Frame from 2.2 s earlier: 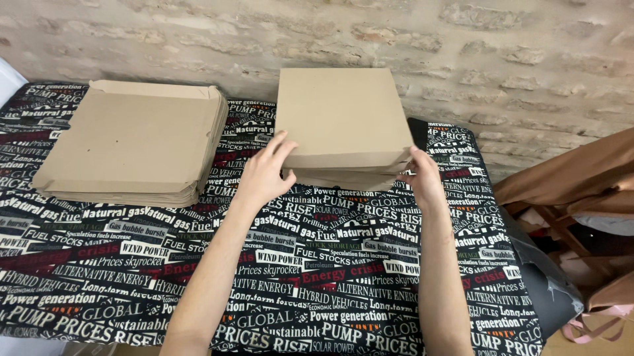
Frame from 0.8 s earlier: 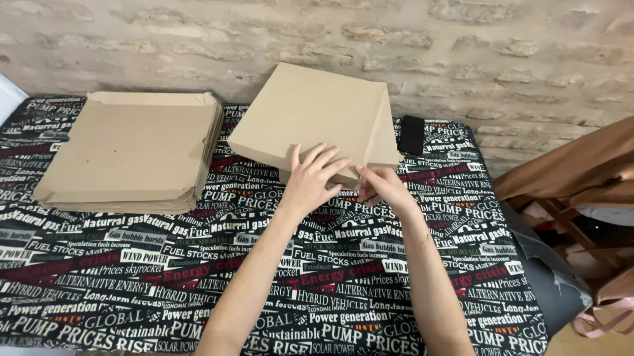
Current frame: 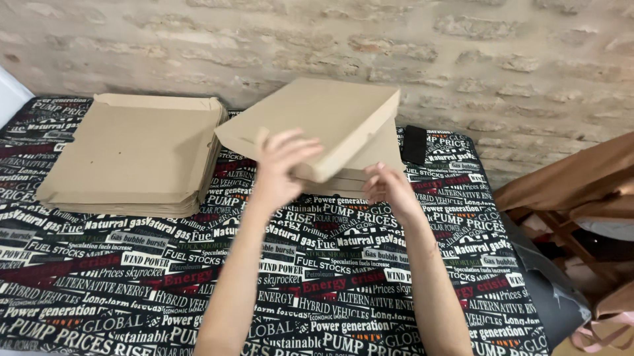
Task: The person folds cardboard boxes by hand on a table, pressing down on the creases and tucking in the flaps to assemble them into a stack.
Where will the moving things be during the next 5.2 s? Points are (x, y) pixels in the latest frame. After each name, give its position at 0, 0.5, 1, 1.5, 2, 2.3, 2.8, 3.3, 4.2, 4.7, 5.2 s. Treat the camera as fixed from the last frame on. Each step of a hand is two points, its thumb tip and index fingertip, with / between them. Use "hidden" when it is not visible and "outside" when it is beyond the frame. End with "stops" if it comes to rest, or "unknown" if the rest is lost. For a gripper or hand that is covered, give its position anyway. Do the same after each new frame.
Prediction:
closed cardboard pizza box: (309, 125) (322, 144) (323, 150) (326, 152) (303, 146) (303, 146) (296, 145) (300, 143) (346, 140) (343, 134) (339, 132)
left hand: (301, 175)/(326, 150) (269, 177)/(260, 153) (262, 152)/(240, 108) (283, 164)/(272, 123) (357, 200)/(356, 174) (351, 189)/(349, 163) (346, 187)/(345, 160) (337, 183)/(350, 168) (295, 157)/(303, 135) (338, 189)/(343, 147) (299, 174)/(309, 145)
right hand: (375, 165)/(361, 175) (389, 179)/(421, 136) (388, 192)/(420, 162) (384, 196)/(415, 156) (354, 206)/(374, 165) (353, 201)/(378, 181) (352, 199)/(370, 195) (363, 191)/(386, 182) (400, 166)/(405, 147) (386, 175)/(384, 155) (376, 177)/(387, 151)

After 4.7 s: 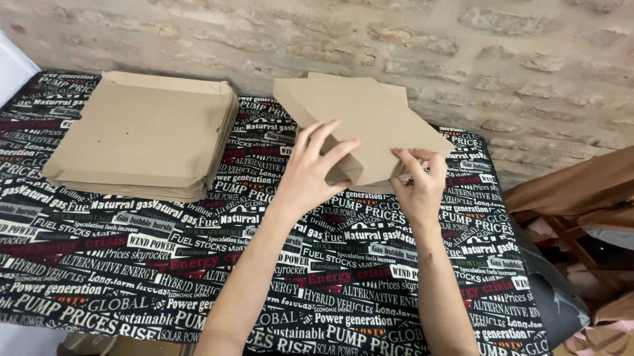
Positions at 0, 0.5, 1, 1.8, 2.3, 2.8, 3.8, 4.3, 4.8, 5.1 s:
closed cardboard pizza box: (362, 127) (356, 124) (353, 112) (358, 112) (356, 121) stops
cardboard box blank with dark spots: (142, 131) (142, 131) (142, 131) (142, 131) (142, 131) (142, 131) (145, 130) (138, 124) (141, 124) (123, 102)
left hand: (349, 183)/(358, 140) (309, 165)/(321, 136) (312, 156)/(291, 120) (317, 155)/(306, 122) (297, 162)/(280, 124) (199, 187)/(197, 173) (200, 169)/(200, 174) (179, 152)/(179, 152) (188, 148)/(185, 145) (126, 91)/(125, 91)
right hand: (398, 171)/(398, 151) (387, 173)/(401, 146) (392, 169)/(415, 147) (393, 164)/(416, 137) (383, 172)/(399, 145) (305, 223)/(301, 209) stops

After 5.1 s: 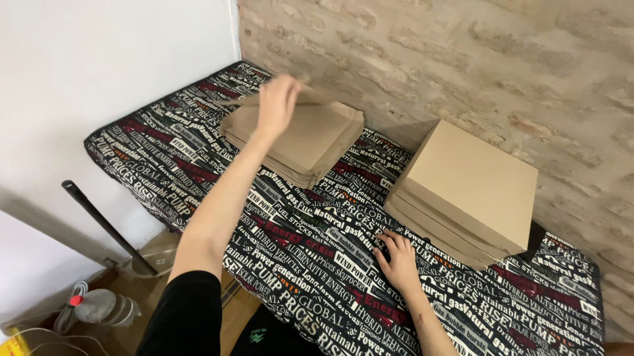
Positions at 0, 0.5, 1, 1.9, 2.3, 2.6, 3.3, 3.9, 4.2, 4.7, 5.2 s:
cardboard box blank with dark spots: (292, 97) (279, 126) (352, 239) (464, 270) (453, 260) (450, 246) (444, 258) (458, 259) (453, 243) (434, 213) (478, 271)
left hand: (302, 91)/(300, 90) (255, 89)/(258, 96) (341, 171)/(343, 182) (414, 220)/(402, 231) (412, 221)/(399, 233) (414, 227)/(400, 236) (416, 229)/(415, 231) (430, 253)/(433, 237) (403, 222)/(391, 213) (349, 146)/(347, 149) (424, 217)/(440, 210)
right hand: (374, 248)/(376, 237) (385, 244)/(386, 228) (398, 257)/(403, 240) (492, 271)/(473, 266) (433, 268)/(466, 265) (431, 258)/(459, 260) (447, 266)/(449, 261) (444, 266)/(445, 262) (467, 277)/(483, 265) (535, 277)/(541, 264) (494, 305)/(507, 308)

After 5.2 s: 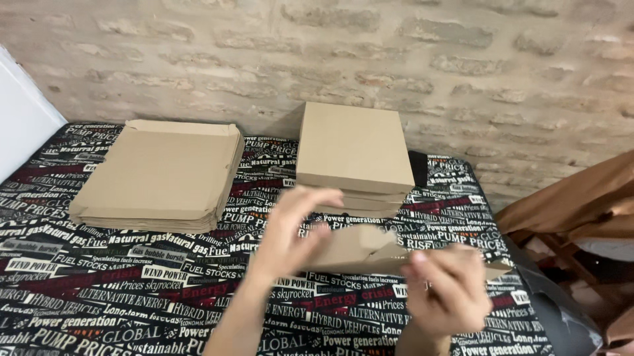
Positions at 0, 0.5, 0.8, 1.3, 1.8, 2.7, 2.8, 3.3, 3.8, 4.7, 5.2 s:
cardboard box blank with dark spots: (381, 255) (365, 247) (368, 226) (370, 229) (377, 234) (352, 189) (353, 191) (411, 251) (397, 255) (381, 228) (381, 231)
left hand: (326, 215)/(339, 197) (325, 248)/(321, 228) (320, 200)/(321, 213) (328, 202)/(319, 205) (343, 221)/(342, 217) (250, 169)/(249, 179) (256, 173)/(260, 175) (341, 211)/(345, 201) (323, 209)/(328, 222) (328, 220)/(326, 226) (336, 241)/(345, 226)
right hand: (414, 261)/(423, 258) (354, 243)/(356, 239) (353, 217)/(351, 204) (353, 218)/(349, 212) (359, 221)/(352, 218) (457, 220)/(493, 199) (454, 212)/(478, 184) (414, 217)/(411, 216) (402, 218)/(397, 217) (356, 221)/(353, 217) (359, 228)/(354, 226)

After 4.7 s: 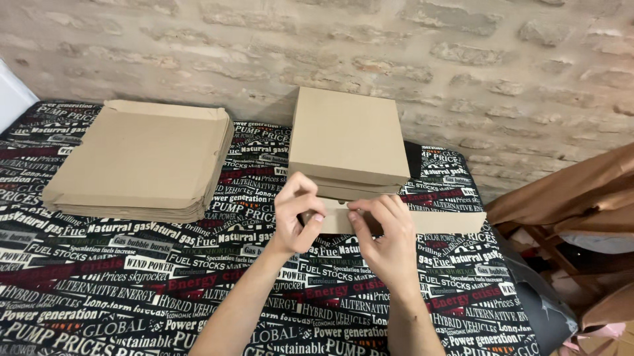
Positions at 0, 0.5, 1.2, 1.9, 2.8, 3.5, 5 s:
cardboard box blank with dark spots: (376, 220) (376, 223) (339, 194) (379, 221) (381, 220) (302, 177) (348, 128)
left hand: (322, 210)/(320, 216) (329, 232)/(339, 216) (231, 156)/(231, 164) (317, 184)/(333, 180) (340, 209)/(332, 187) (196, 153)/(198, 156) (298, 165)/(297, 147)
right hand: (351, 212)/(348, 207) (353, 219)/(348, 217) (445, 211)/(478, 186) (398, 204)/(398, 197) (389, 204)/(392, 199) (396, 195)/(395, 170) (398, 180)/(401, 173)

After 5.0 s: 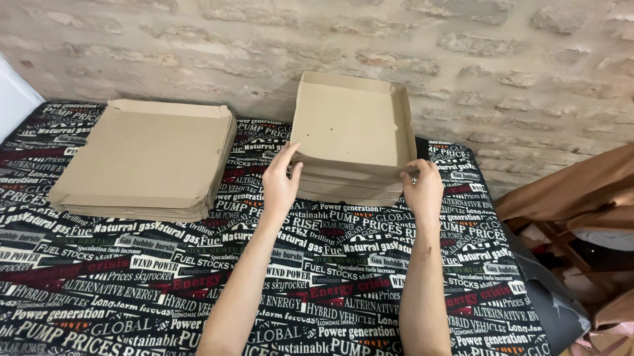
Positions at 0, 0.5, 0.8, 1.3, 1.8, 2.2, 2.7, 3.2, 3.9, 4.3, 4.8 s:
cardboard box blank with dark spots: (352, 124) (343, 120) (303, 118) (357, 136) stops
plain cardboard box blank: (145, 154) (145, 154) (145, 154) (145, 154) (145, 154) (145, 154) (145, 154) (127, 169) (31, 241) outside outside
left hand: (301, 163)/(300, 144) (290, 166)/(285, 138) (258, 169)/(247, 139) (226, 196)/(223, 179) (207, 211)/(200, 192) (210, 209)/(206, 200) (209, 211)/(205, 202) (202, 190)/(205, 187) (99, 164)/(105, 158) (125, 231)/(132, 218) (273, 257)/(272, 244)
right hand: (404, 177)/(407, 170) (398, 171)/(404, 163) (362, 165)/(371, 156) (324, 166)/(339, 146) (292, 229)/(289, 216) (289, 229)/(291, 213) (290, 228)/(293, 215) (288, 228)/(291, 215) (287, 226)/(288, 208) (263, 243)/(260, 228) (354, 243)/(349, 246)

